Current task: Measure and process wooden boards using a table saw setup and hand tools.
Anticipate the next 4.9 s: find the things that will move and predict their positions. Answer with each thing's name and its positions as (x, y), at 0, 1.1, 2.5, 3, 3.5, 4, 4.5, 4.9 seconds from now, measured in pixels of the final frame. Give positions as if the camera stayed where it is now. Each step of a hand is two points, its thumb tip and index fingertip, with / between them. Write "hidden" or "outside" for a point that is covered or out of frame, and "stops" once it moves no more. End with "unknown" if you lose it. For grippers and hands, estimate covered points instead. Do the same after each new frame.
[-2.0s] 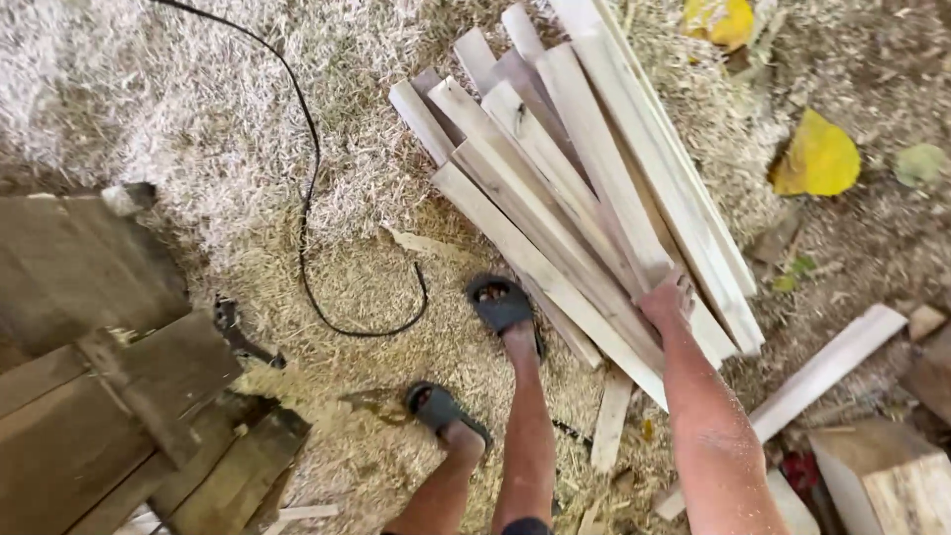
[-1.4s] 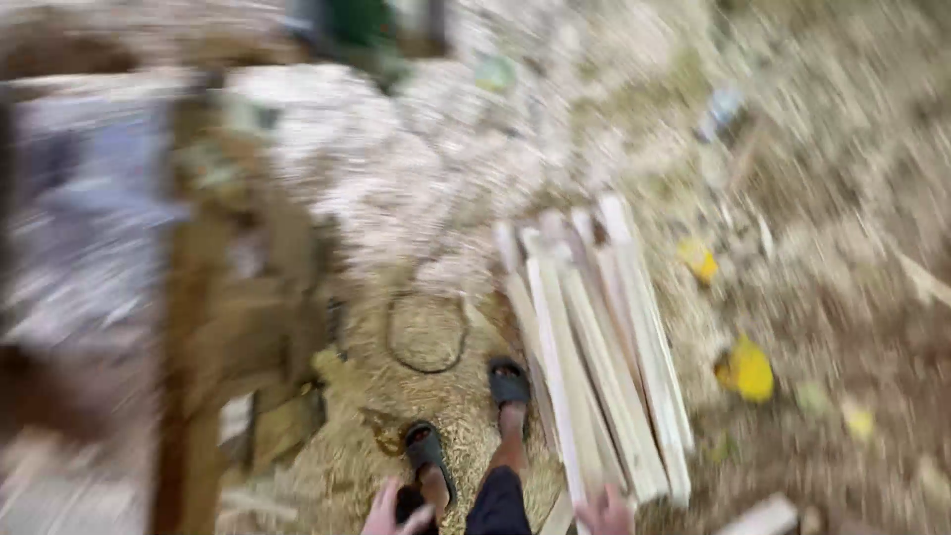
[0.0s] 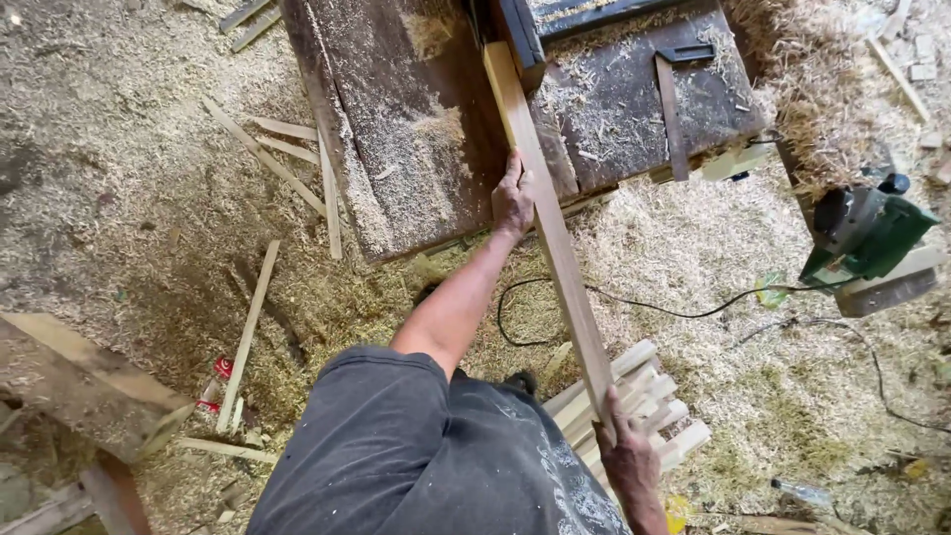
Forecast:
pale wooden board: (551, 238) (545, 217) (542, 173) (547, 174) (538, 182) (525, 174) (530, 161) (528, 141)
left hand: (528, 171)/(513, 145) (517, 158)/(500, 135) (547, 187)/(522, 162) (543, 168)/(516, 143) (528, 165)/(502, 140) (556, 225)/(519, 188) (554, 209)/(514, 169) (561, 216)/(525, 178)
right hand: (597, 423)/(615, 389) (609, 400)/(624, 364) (607, 355)/(623, 323) (594, 345)/(608, 314) (596, 349)/(604, 321) (593, 348)/(602, 316) (587, 330)/(593, 301) (586, 308)/(594, 279)

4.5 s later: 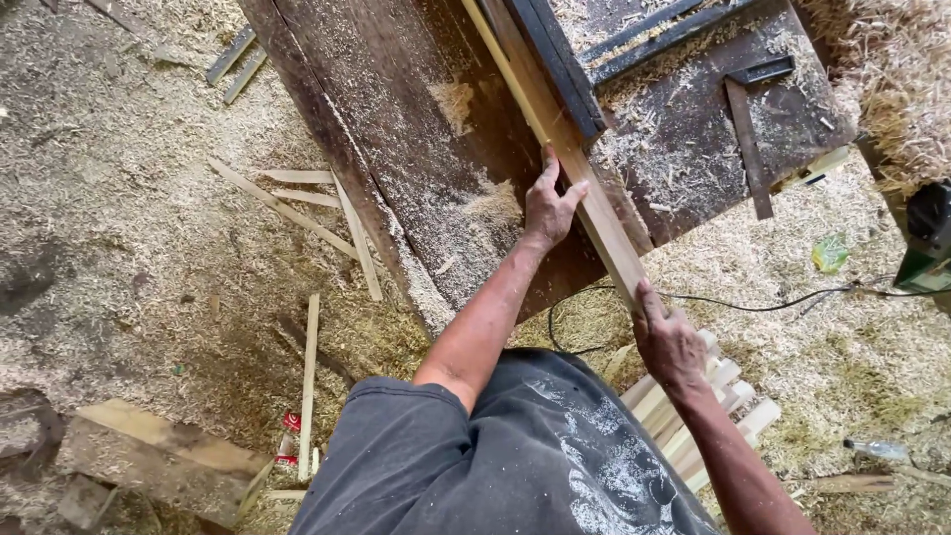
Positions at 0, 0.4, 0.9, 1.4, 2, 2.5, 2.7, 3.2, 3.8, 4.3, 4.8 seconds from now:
pale wooden board: (557, 131) (553, 111) (554, 110) (555, 101) (551, 85) (559, 83) (563, 83) (577, 26) (601, 223) (661, 280) (609, 286)
left hand: (586, 181)/(539, 142) (595, 189)/(551, 151) (612, 208)/(562, 158) (606, 184)/(553, 135) (609, 199)/(567, 157) (611, 188)/(568, 145) (614, 187)/(573, 145) (500, 320)/(490, 288) (553, 259)/(473, 205) (736, 175)/(697, 103) (592, 255)/(551, 227)
right hand: (632, 309)/(637, 278) (630, 286)/(637, 254) (628, 270)/(635, 236) (618, 255)/(629, 215) (611, 233)/(620, 195) (611, 224)/(621, 184) (614, 226)/(626, 181) (684, 129)/(709, 107) (800, 266)/(827, 219) (738, 446)/(783, 353) (665, 475)/(679, 450)

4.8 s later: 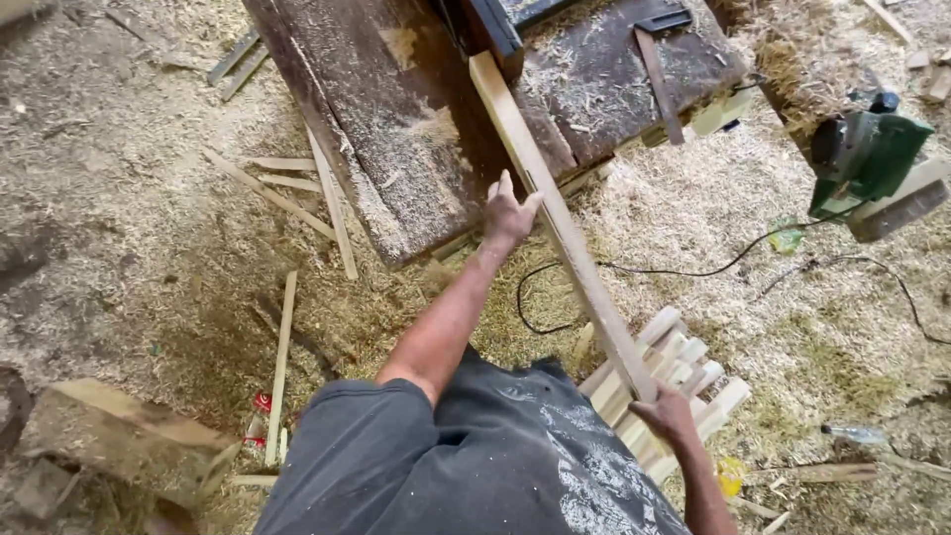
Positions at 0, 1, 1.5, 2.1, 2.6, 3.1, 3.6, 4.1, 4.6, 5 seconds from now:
pale wooden board: (562, 230) (555, 212) (551, 206) (548, 200) (558, 207) (550, 187) (540, 163) (537, 143) (530, 149) (528, 145)
left hand: (542, 200)/(505, 180) (519, 149)/(500, 130) (515, 146)/(494, 129) (511, 141)/(488, 120) (516, 142)/(494, 124) (556, 183)/(528, 160) (544, 160)/(515, 139) (546, 153)/(531, 143) (549, 166)/(534, 166) (546, 162)/(530, 158)
right hand: (628, 406)/(641, 385) (648, 349)/(641, 361) (653, 335)/(646, 343) (647, 326)/(638, 334) (646, 308)/(639, 321) (640, 306)/(632, 321) (629, 278)/(634, 313) (621, 260)/(618, 290) (611, 256)/(607, 281) (608, 250)/(612, 280)

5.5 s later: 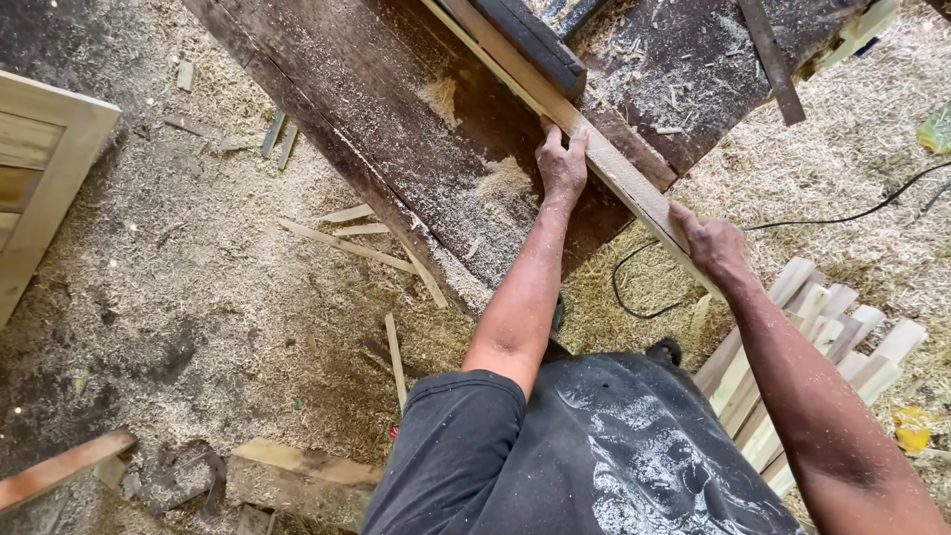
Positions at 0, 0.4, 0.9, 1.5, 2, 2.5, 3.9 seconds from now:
pale wooden board: (562, 116) (564, 99) (642, 166) (758, 472) outside outside outside
thin tapered wood strip: hidden hidden hidden (798, 420) (949, 489) outside outside
left hand: (584, 125)/(565, 119) (587, 116)/(564, 107) (660, 203)/(637, 190) (802, 408)/(798, 420) (926, 502)/(909, 491) (893, 496)/(889, 487) (640, 435)/(626, 420)
right hand: (678, 207)/(695, 244) (679, 201)/(693, 239) (765, 293)/(768, 330) outside outside outside outside

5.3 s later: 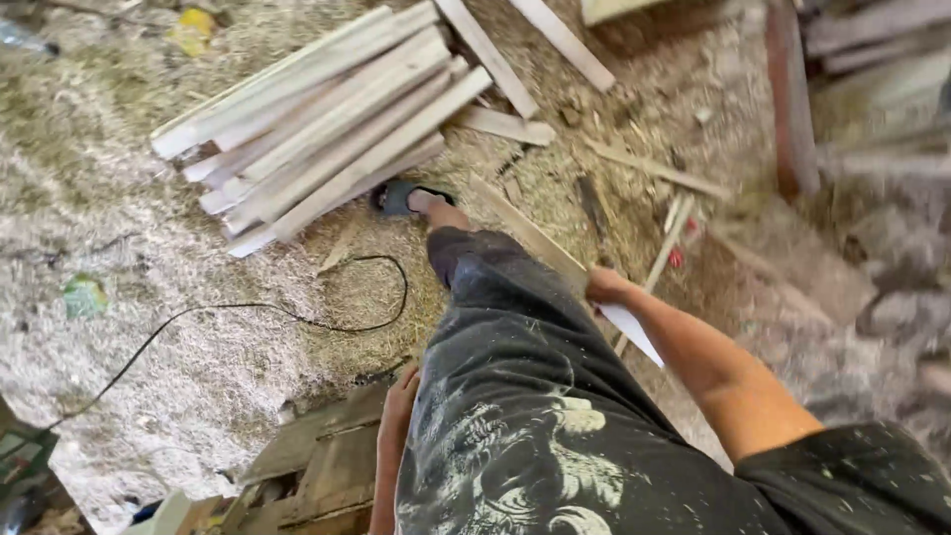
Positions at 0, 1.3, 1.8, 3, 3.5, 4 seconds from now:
pale wooden board: (478, 42) (478, 42) (478, 42) (478, 42) (438, 89) (466, 49)
thin tapered wood strip: (565, 267) (683, 201) (657, 170) (680, 142) (646, 156) (690, 147)
left hand: (419, 372)/(422, 366) (478, 317)/(471, 304) (417, 284)/(409, 274) (507, 184)/(489, 185) (500, 161)/(479, 170) (567, 144)/(521, 150)
right hand: (590, 307)/(582, 301) (696, 199)/(685, 196) (664, 184)/(659, 183) (690, 103)/(687, 99) (671, 129)/(671, 127) (725, 165)/(728, 164)

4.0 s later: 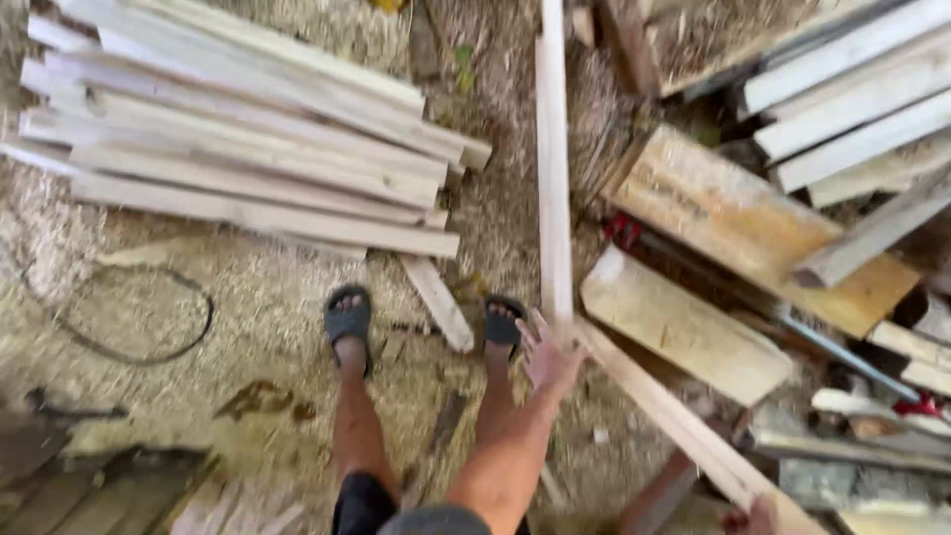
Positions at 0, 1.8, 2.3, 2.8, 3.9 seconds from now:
thin tapered wood strip: (695, 434) hidden hidden (473, 407) outside
pale wooden board: (267, 217) (267, 217) (227, 191) (149, 267) outside
left hand: (576, 343)/(523, 311) (370, 213)/(373, 210) (360, 207)/(365, 218) (305, 264)/(317, 269) outside

